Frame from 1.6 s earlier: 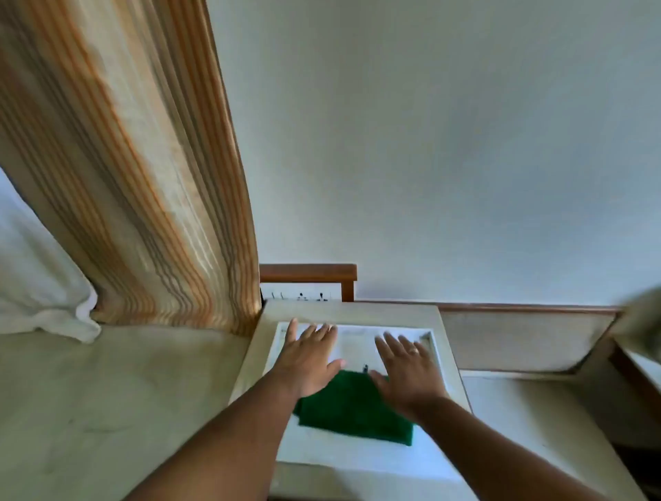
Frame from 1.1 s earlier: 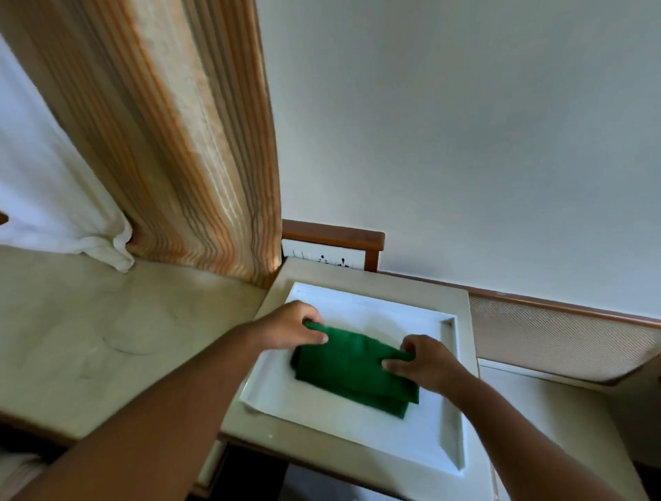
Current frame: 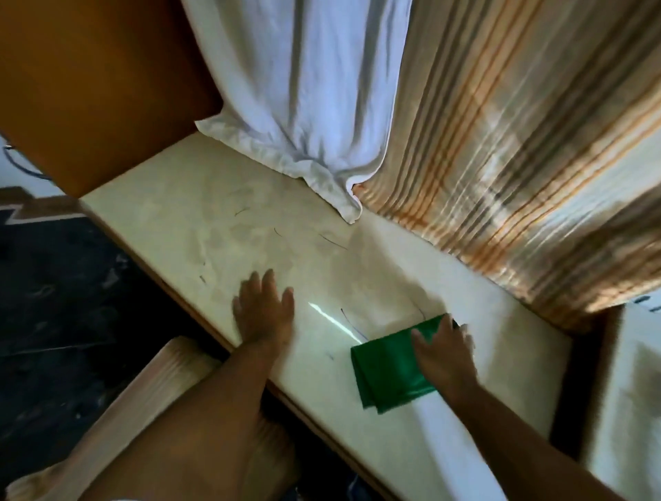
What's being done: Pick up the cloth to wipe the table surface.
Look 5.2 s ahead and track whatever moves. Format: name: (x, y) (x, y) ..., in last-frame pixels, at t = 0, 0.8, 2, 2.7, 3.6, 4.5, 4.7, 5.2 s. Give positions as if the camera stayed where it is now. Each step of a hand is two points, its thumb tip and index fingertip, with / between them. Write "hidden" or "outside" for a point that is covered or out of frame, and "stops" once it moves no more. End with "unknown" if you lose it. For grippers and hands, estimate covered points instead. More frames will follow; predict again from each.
folded green cloth: (403, 364) (382, 334) (428, 295) (266, 317) (303, 255) (327, 257) (277, 237) (231, 255)
left hand: (287, 292)/(269, 276) (284, 287)/(261, 266) (283, 287)/(260, 266) (211, 231)/(188, 220) (202, 236)/(177, 224) (201, 234)/(176, 225) (178, 213)/(153, 198) (161, 209)/(139, 199)
right hand: (414, 329)/(448, 317) (363, 324)/(360, 295) (404, 275)/(416, 251) (244, 313)/(239, 284) (283, 257)/(288, 242) (309, 263)/(302, 238) (258, 242)/(248, 221) (210, 260)/(198, 235)

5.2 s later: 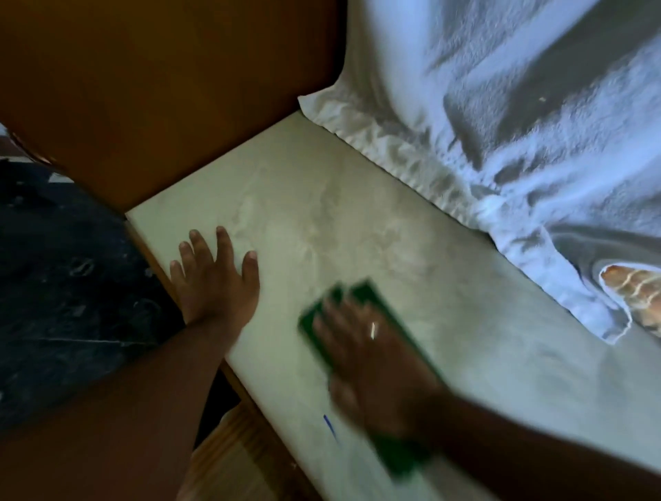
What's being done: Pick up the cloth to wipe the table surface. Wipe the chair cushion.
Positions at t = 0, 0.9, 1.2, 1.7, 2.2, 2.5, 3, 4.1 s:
folded green cloth: (374, 374) (390, 376) (380, 271) outside (365, 267) outside outside outside
left hand: (250, 256)/(217, 230) (249, 253)/(215, 228) (248, 255)/(215, 229) (249, 257)/(215, 231) (249, 254)/(215, 229) (283, 313)/(262, 268) outside/(551, 500) outside
right hand: (335, 378)/(315, 322) (367, 372)/(328, 337) (346, 250)/(342, 217) (460, 493)/(444, 418) (325, 250)/(329, 219) outside outside outside

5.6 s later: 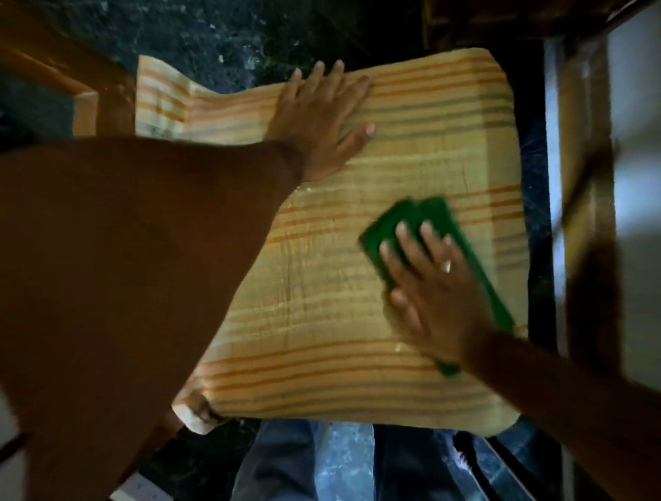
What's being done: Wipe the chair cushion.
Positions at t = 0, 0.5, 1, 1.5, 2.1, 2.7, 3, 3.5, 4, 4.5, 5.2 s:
folded green cloth: (436, 281) (458, 199) (370, 343) (303, 238) (434, 122) (240, 214) (330, 208) (357, 183) (362, 242) (378, 367) (403, 369)
left hand: (365, 128)/(359, 80) (369, 132)/(360, 83) (367, 130)/(360, 80) (269, 97)/(254, 120) (262, 99)/(249, 68) (216, 275)/(172, 246) (217, 278)/(169, 242) (251, 156)/(241, 111) (251, 159)/(242, 111) (256, 160)/(245, 112) (341, 378)/(337, 342)
right hand: (392, 290)/(386, 244) (435, 193)/(430, 143) (359, 351)/(329, 310) (266, 243)/(259, 196) (405, 96)/(417, 55) (218, 225)/(190, 191) (324, 223)/(287, 215) (321, 195)/(317, 149) (351, 252)/(329, 210) (361, 400)/(321, 368) (450, 390)/(456, 370)

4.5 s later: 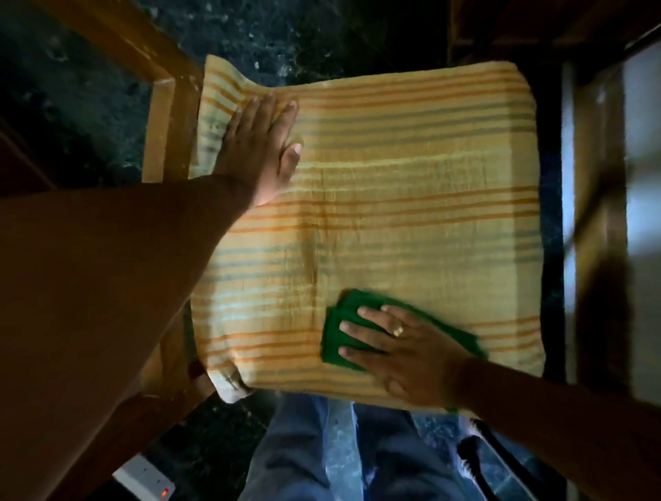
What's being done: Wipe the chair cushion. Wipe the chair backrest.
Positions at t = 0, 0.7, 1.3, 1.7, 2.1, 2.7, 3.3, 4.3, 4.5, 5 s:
folded green cloth: (398, 346) (432, 329) hidden hidden hidden hidden hidden hidden hidden hidden
left hand: (295, 147)/(288, 105) (378, 329)/(375, 300) unknown
right hand: (380, 376)/(343, 344) (473, 353)/(478, 338) unknown

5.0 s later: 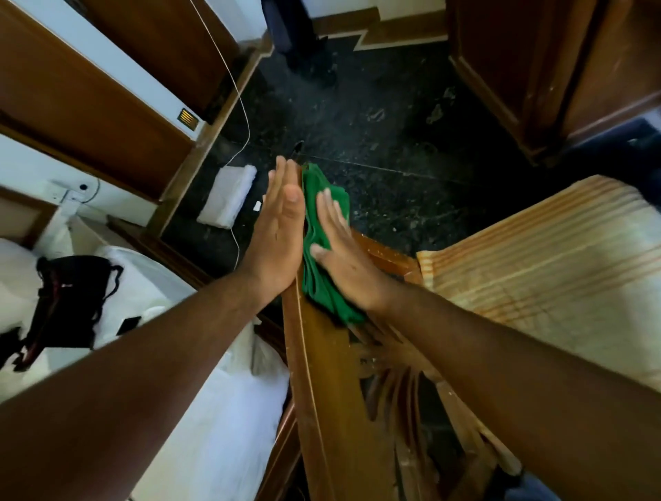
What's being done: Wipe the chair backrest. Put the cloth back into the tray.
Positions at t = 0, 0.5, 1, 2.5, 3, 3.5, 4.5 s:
folded green cloth: (328, 243) (359, 423) (307, 432) (323, 254) (315, 395) outside hidden
left hand: (299, 188)/(291, 159) (301, 185)/(293, 155) (292, 180)/(297, 163) (334, 254)/(334, 248) (345, 395)/(356, 371) outside unknown
right hand: (311, 241)/(325, 189) (339, 449)/(342, 369) (285, 452)/(282, 360) (228, 453)/(387, 367) (331, 422)/(344, 424) unknown

